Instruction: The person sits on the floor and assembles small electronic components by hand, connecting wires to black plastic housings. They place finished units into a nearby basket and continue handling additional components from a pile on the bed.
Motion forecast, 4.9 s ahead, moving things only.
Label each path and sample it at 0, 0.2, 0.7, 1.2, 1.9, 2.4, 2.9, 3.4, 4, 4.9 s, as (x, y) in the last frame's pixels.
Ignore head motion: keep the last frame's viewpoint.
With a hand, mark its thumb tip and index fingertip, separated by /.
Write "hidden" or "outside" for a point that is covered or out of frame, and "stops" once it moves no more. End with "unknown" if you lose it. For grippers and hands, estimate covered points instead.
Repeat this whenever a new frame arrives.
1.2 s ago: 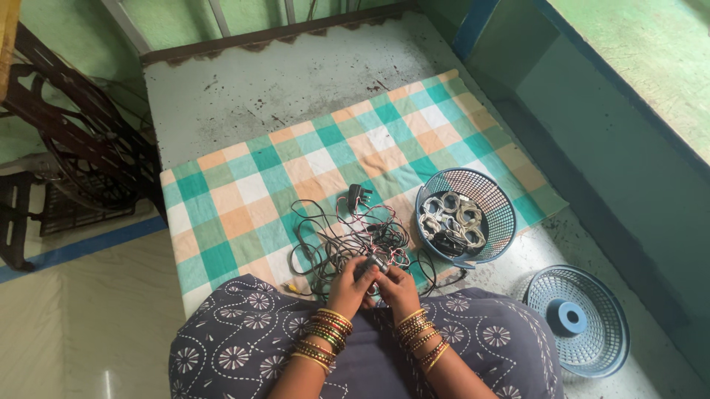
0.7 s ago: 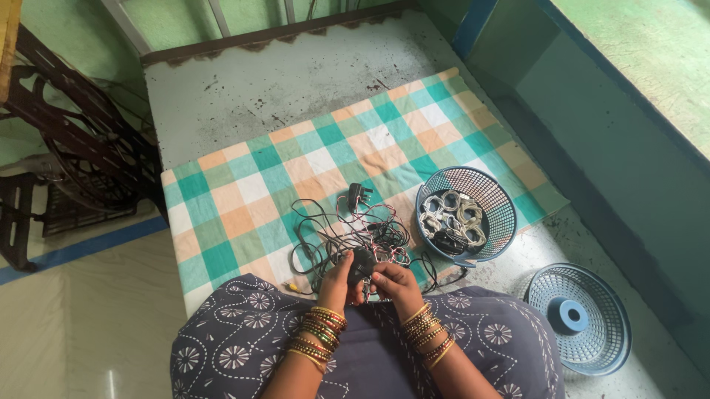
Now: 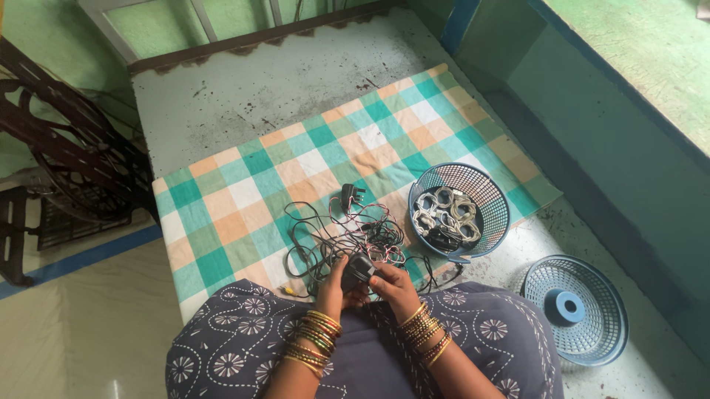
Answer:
left hand: (339, 258)/(357, 268) (359, 262)/(356, 258) (354, 260)/(362, 270) (345, 258)/(363, 255) (360, 266)/(357, 272) (341, 259)/(355, 275) (341, 258)/(358, 258) (354, 261)/(352, 264) (342, 257)/(356, 270) (350, 259)/(366, 259)
right hand: (372, 277)/(365, 268) (373, 273)/(372, 275) (373, 273)/(375, 280) (372, 276)/(364, 266) (367, 279)/(373, 283) (366, 281)/(369, 284) (366, 281)/(359, 277) (367, 277)/(375, 285) (368, 277)/(374, 285) (369, 289)/(362, 260)

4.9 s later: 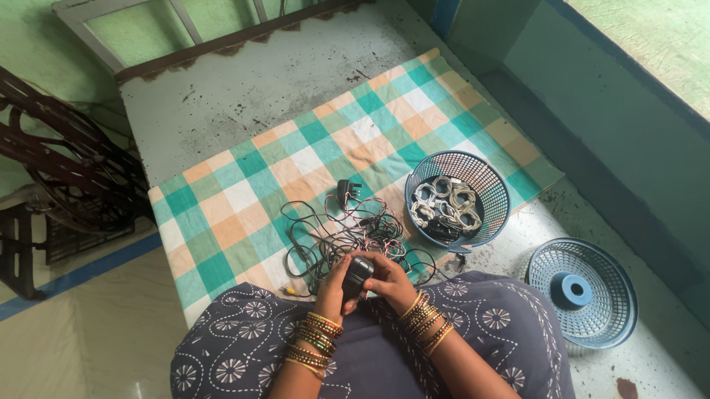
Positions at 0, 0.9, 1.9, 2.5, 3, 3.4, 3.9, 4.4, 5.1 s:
left hand: (344, 257)/(361, 255) (345, 258)/(352, 268) (340, 256)/(354, 271) (342, 255)/(363, 270) (368, 265)/(364, 263) (345, 261)/(355, 273) (333, 256)/(351, 270) (357, 261)/(359, 268) (340, 255)/(354, 268)
right hand: (365, 286)/(357, 257) (366, 272)/(361, 259) (369, 269)/(371, 271) (369, 277)/(360, 263) (373, 268)/(375, 268) (366, 273)/(369, 272) (363, 276)/(357, 257) (367, 270)/(369, 266) (364, 274)/(361, 262)

